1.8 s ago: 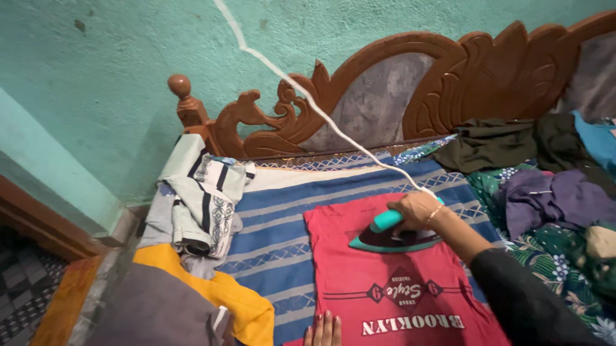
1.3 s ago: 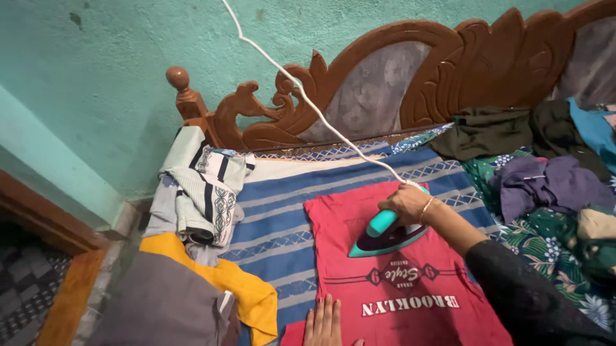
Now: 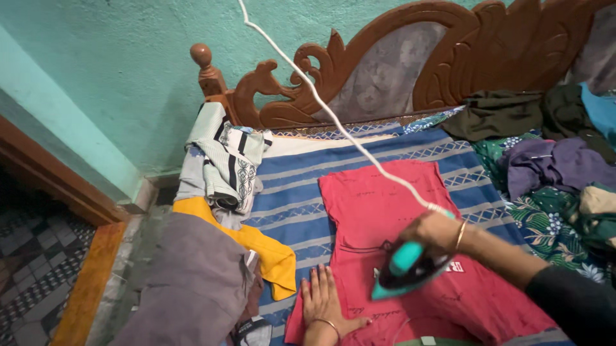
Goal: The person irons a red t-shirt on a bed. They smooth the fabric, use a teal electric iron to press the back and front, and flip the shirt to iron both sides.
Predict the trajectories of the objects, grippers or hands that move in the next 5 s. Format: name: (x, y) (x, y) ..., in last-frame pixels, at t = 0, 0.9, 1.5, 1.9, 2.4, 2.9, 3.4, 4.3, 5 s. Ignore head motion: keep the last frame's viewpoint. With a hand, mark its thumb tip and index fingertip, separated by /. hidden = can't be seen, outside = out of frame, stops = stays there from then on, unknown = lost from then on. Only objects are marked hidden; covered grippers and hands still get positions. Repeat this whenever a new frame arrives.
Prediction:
teal electric iron: (409, 265) (376, 201) (364, 180) (363, 172) (382, 220) (403, 257) (405, 266) (478, 293) (500, 301)
left hand: (368, 322)/(324, 269) (333, 285)/(327, 269) (330, 280)/(325, 270) (332, 277)/(327, 270) (349, 306)/(322, 268) (379, 306)/(367, 259) (390, 256)/(405, 230) (474, 295)/(465, 264) (491, 294)/(490, 273)
right hand: (418, 254)/(403, 244) (377, 200)/(377, 185) (368, 174)/(367, 164) (367, 163)/(364, 154) (387, 207)/(380, 205) (477, 248)/(476, 230) (520, 286)/(527, 284) (538, 288)/(540, 287) (535, 281)/(532, 285)

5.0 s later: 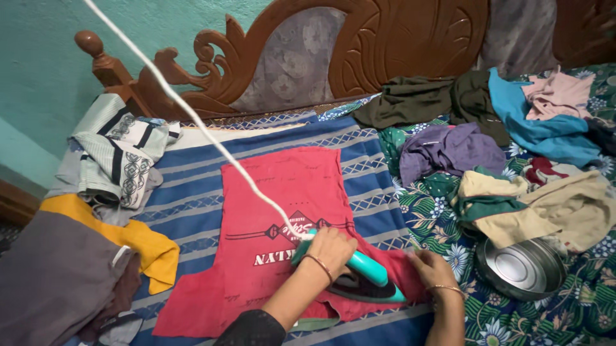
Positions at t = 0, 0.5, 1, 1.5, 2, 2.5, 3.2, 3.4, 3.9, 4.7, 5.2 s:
teal electric iron: (354, 273) (347, 263) (337, 261) (311, 234) (277, 228) (291, 215) (305, 196) (275, 203) (308, 178) (309, 167) (289, 192)
left hand: (348, 267)/(347, 248) (348, 268)/(334, 241) (341, 267)/(325, 243) (322, 232)/(303, 215) (284, 228)/(264, 213) (300, 212)/(279, 199) (322, 189)/(297, 181) (292, 197)/(268, 189) (326, 173)/(303, 167) (326, 158)/(305, 153) (305, 187)/(283, 180)
right hand: (410, 255)/(411, 259) (411, 245)/(414, 244) (410, 238)/(417, 236) (365, 252)/(373, 248) (368, 249)/(373, 246) (346, 236)/(357, 235) stops

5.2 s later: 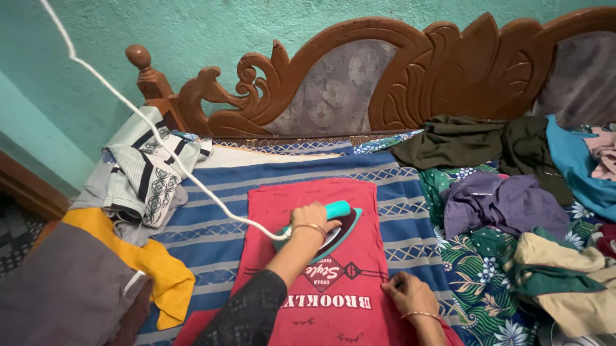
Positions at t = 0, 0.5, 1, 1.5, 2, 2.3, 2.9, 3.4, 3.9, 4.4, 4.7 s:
teal electric iron: (322, 229) (359, 204) (355, 252) (373, 218) (366, 250) (381, 230) (332, 223) (249, 203) (211, 236) (195, 242) (195, 242)
red printed t-shirt: (316, 272) (316, 272) (316, 272) (316, 272) (316, 272) (316, 272) (316, 272) (316, 272) (316, 272) (316, 272) (315, 286)
left hand: (341, 225)/(316, 214) (371, 192)/(363, 190) (359, 233)/(346, 226) (390, 210)/(369, 196) (383, 245)/(363, 226) (396, 224)/(379, 207) (341, 217)/(326, 200) (257, 190)/(235, 178) (224, 219)/(201, 214) outside/(253, 340) outside
right hand: (384, 285)/(395, 289) (386, 284)/(396, 286) (389, 287)/(397, 288) (388, 285)/(395, 287) (385, 289)/(395, 288) (386, 289)/(396, 291) (381, 283)/(397, 291) (399, 286)/(410, 294) (395, 290)/(411, 301) (414, 328)/(431, 305) outside/(457, 318)

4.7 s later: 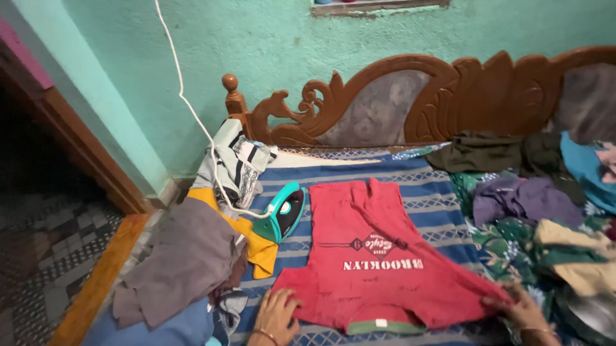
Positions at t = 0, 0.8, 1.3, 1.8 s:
red printed t-shirt: (371, 252) (389, 200) (384, 160) (385, 273)
left hand: (296, 322)/(297, 304) (245, 152)/(248, 146) (257, 115)/(257, 107) (273, 318)/(284, 309)
right hand: (479, 296)/(487, 277) (588, 158)/(592, 143) (565, 115)/(571, 106) (505, 317)/(509, 301)

